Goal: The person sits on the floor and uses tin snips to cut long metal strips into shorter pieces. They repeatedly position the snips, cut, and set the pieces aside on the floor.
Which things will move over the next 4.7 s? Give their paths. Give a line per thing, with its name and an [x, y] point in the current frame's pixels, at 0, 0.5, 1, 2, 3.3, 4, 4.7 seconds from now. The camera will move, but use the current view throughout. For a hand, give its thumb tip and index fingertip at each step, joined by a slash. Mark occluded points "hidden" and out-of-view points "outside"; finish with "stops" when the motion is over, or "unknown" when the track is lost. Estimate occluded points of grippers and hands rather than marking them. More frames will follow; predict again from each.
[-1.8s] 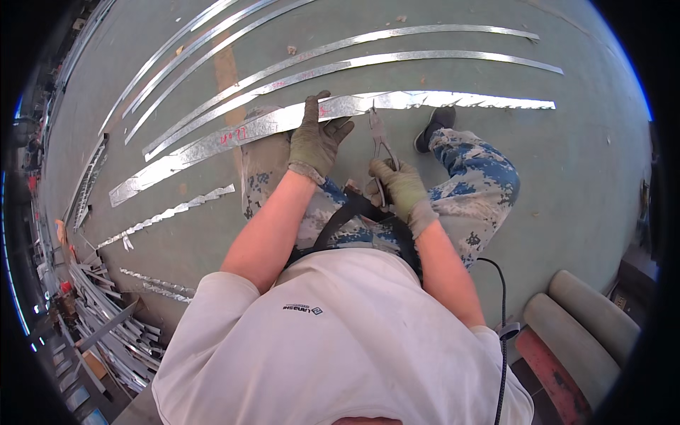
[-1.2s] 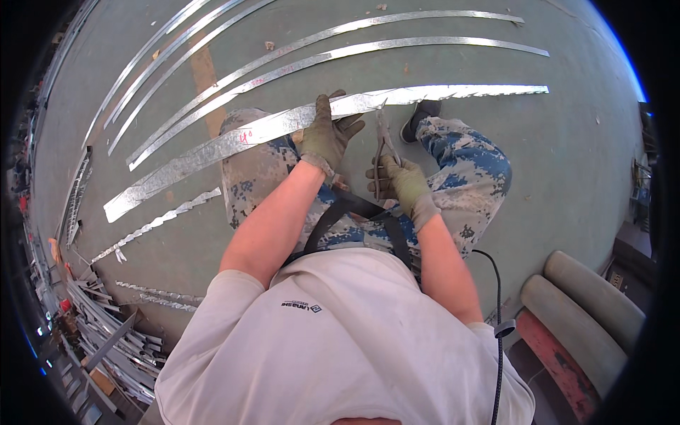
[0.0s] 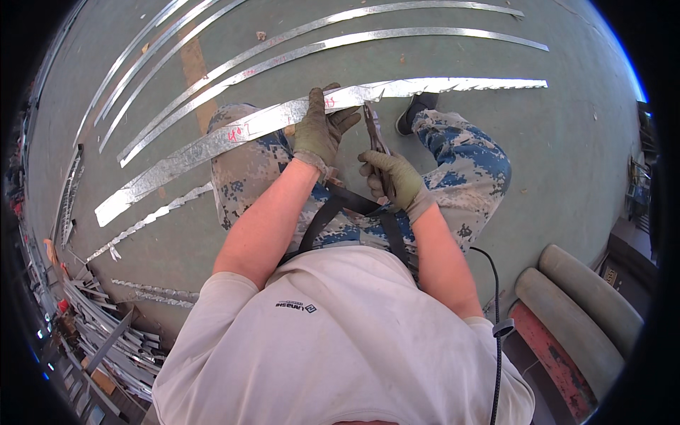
wide metal strip with red writing and jagged edge: [268, 121] [282, 117] [285, 115] [284, 117] [272, 118] stops
left hand: [315, 90]/[337, 87] [317, 91]/[337, 89] [322, 90]/[338, 89] [372, 113]/[374, 116] [386, 108]/[397, 110] [385, 103]/[397, 111] [382, 100]/[397, 107]
right hand: [368, 154]/[364, 158] [364, 152]/[367, 151] [370, 152]/[377, 151] [371, 155]/[374, 158] [381, 154]/[367, 162] [357, 159]/[363, 164] [352, 155]/[358, 158]

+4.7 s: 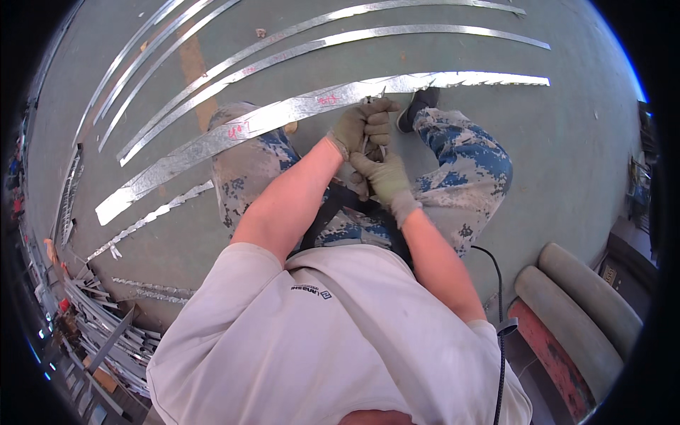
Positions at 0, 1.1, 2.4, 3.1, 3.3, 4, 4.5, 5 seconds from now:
wide metal strip with red writing and jagged edge: [276, 115] [327, 97] [322, 101] [321, 104] [324, 104] [314, 106] [322, 105] [316, 109]
metal snips: [372, 146] [403, 133] [376, 145] [377, 147] [377, 147] [366, 147] [375, 149] [371, 149]
left hand: [384, 99]/[399, 106] [327, 86]/[345, 85] [326, 88]/[343, 88] [326, 91]/[341, 90] [328, 92]/[342, 91] [375, 107]/[376, 112] [377, 105]/[381, 109] [375, 102]/[387, 106]
right hand: [353, 153]/[359, 156] [397, 133]/[385, 143] [371, 151]/[367, 154] [364, 157]/[363, 159] [364, 157]/[368, 154] [353, 158]/[366, 149] [379, 154]/[370, 164] [359, 163]/[365, 167]

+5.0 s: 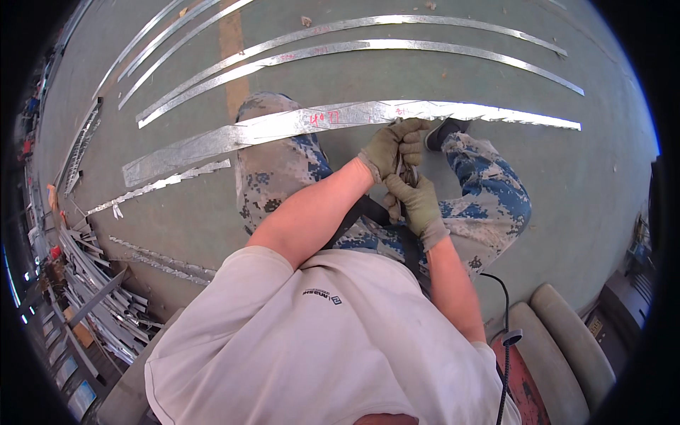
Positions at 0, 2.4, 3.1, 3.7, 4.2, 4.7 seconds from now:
wide metal strip with red writing and jagged edge: [356, 114] [378, 107] [380, 108] stops
left hand: [415, 120]/[426, 127] [367, 97]/[379, 98] [368, 98]/[379, 100] [368, 98]/[380, 100] [368, 98]/[379, 99] [373, 103]/[380, 101]
right hand: [388, 178]/[392, 182] [400, 166]/[392, 168] [400, 163]/[393, 162] [399, 165]/[392, 164] [395, 172]/[397, 172] [410, 174]/[420, 164]

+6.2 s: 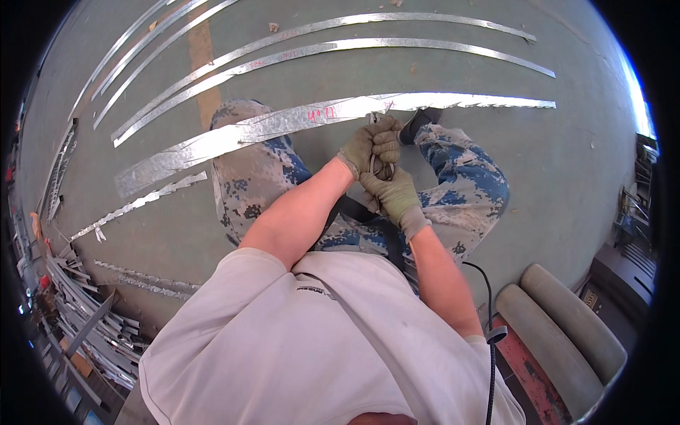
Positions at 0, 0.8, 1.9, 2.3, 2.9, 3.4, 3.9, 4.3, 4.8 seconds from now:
wide metal strip with red writing and jagged edge: [353, 107] [373, 98] [372, 104] [373, 105] [376, 102] [371, 104] [369, 106] [372, 103] [368, 107]
metal snips: [380, 158] [398, 148] [368, 157] [370, 158] [369, 154] [366, 156] [368, 157] [376, 157] [378, 162]
left hand: [390, 118]/[401, 125] [317, 87]/[339, 88] [323, 94]/[343, 96] [323, 95]/[343, 97] [327, 93]/[345, 95] [321, 95]/[340, 96] [381, 123]/[379, 125] [385, 117]/[387, 123] [384, 121]/[389, 126]
right hand: [365, 172]/[371, 175] [394, 156]/[385, 164] [363, 165]/[360, 171] [357, 173]/[356, 173] [363, 169]/[371, 162] [357, 165]/[365, 161] [358, 166]/[366, 159] [359, 166]/[375, 154] [371, 173]/[367, 180]

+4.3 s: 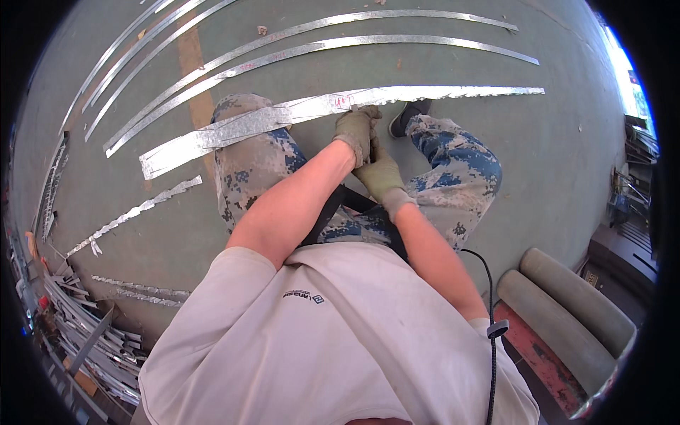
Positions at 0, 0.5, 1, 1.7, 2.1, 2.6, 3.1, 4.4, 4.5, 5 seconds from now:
metal snips: [370, 149] [372, 152] [362, 153] [359, 155] [353, 155] [352, 153] [353, 153] [361, 171] [359, 170] [361, 158]
left hand: [376, 110]/[378, 115] [376, 112]/[381, 117] [368, 107]/[378, 115] [316, 96]/[330, 94] [317, 96]/[330, 94] [317, 97]/[330, 94] [320, 97]/[330, 96] [364, 118]/[366, 125] stops
right hand: [354, 158]/[368, 146] [367, 163]/[363, 171] [350, 162]/[353, 164] [358, 161]/[349, 168] [350, 160]/[345, 167] [349, 158]/[344, 169] [341, 163]/[343, 172] [360, 170]/[345, 175] [364, 164]/[349, 175] [349, 170]/[352, 180]

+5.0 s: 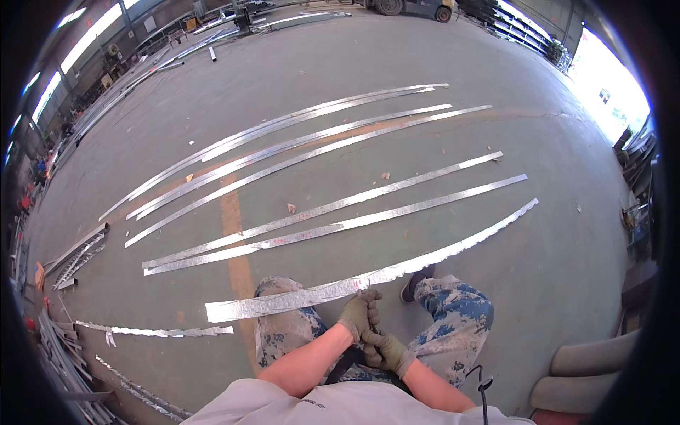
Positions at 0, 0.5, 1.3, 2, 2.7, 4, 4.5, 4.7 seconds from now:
wide metal strip with red writing and jagged edge: [374, 277] [380, 276] [388, 262] [388, 267] [374, 272] stops
metal snips: [372, 323] [368, 319] [393, 300] [371, 316] [362, 317] [376, 317] [373, 327] [370, 326]
left hand: [375, 293]/[378, 296] [369, 284]/[377, 290] [341, 267]/[351, 263] [333, 269]/[347, 269] [336, 269]/[350, 269] [361, 273]/[371, 287] [356, 273]/[372, 288] [355, 274]/[371, 289]
right hand: [362, 333]/[365, 340] [360, 328]/[359, 336] [392, 305]/[389, 317] [372, 322]/[365, 327] [361, 324]/[358, 332] [364, 323]/[367, 318] [374, 325]/[362, 329] [375, 323]/[362, 331]

